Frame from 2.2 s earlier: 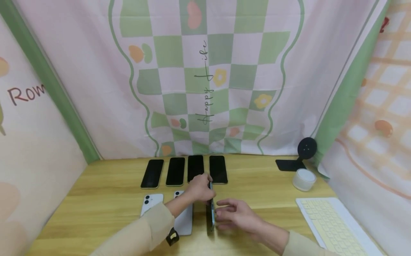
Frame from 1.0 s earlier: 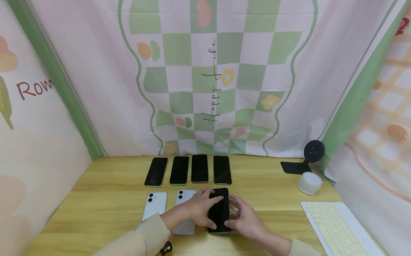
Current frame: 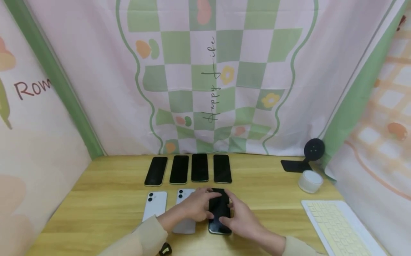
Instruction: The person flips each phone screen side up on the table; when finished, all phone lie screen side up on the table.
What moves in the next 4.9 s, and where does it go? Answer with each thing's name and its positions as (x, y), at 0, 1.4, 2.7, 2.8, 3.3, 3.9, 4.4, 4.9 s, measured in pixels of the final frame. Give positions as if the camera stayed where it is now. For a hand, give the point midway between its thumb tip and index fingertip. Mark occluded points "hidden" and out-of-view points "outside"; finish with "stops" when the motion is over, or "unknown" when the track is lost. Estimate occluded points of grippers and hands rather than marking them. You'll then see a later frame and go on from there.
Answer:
left hand: (226, 206) (191, 204) (187, 194) (188, 194) (186, 195) (186, 188) (198, 189) (201, 189)
right hand: (230, 204) (192, 225) (191, 224) (191, 224) (189, 223) (194, 208) (200, 205) (198, 206)

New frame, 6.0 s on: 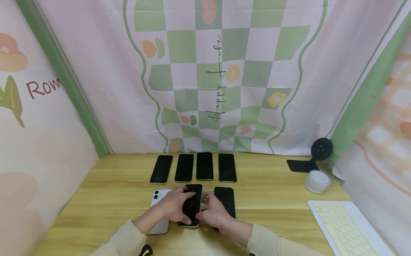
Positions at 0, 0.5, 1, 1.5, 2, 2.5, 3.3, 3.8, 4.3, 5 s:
white smartphone: (159, 210) (159, 210) (159, 210) (159, 211) (159, 211) (159, 210) (158, 206) (151, 208) (158, 206) (164, 208)
left hand: (202, 207) (203, 208) (181, 198) (164, 203) (164, 204) (162, 194) (163, 190) (159, 190) (173, 188) (177, 190)
right hand: (207, 204) (206, 203) (191, 200) (169, 218) (166, 224) (165, 220) (165, 217) (167, 205) (172, 205) (177, 202)

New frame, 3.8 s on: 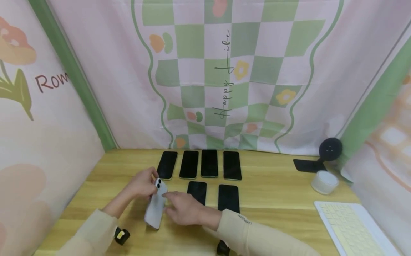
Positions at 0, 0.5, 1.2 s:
white smartphone: (156, 204) (163, 202) (169, 204)
left hand: (164, 186) (178, 185) (182, 187)
right hand: (172, 202) (177, 202) (182, 199)

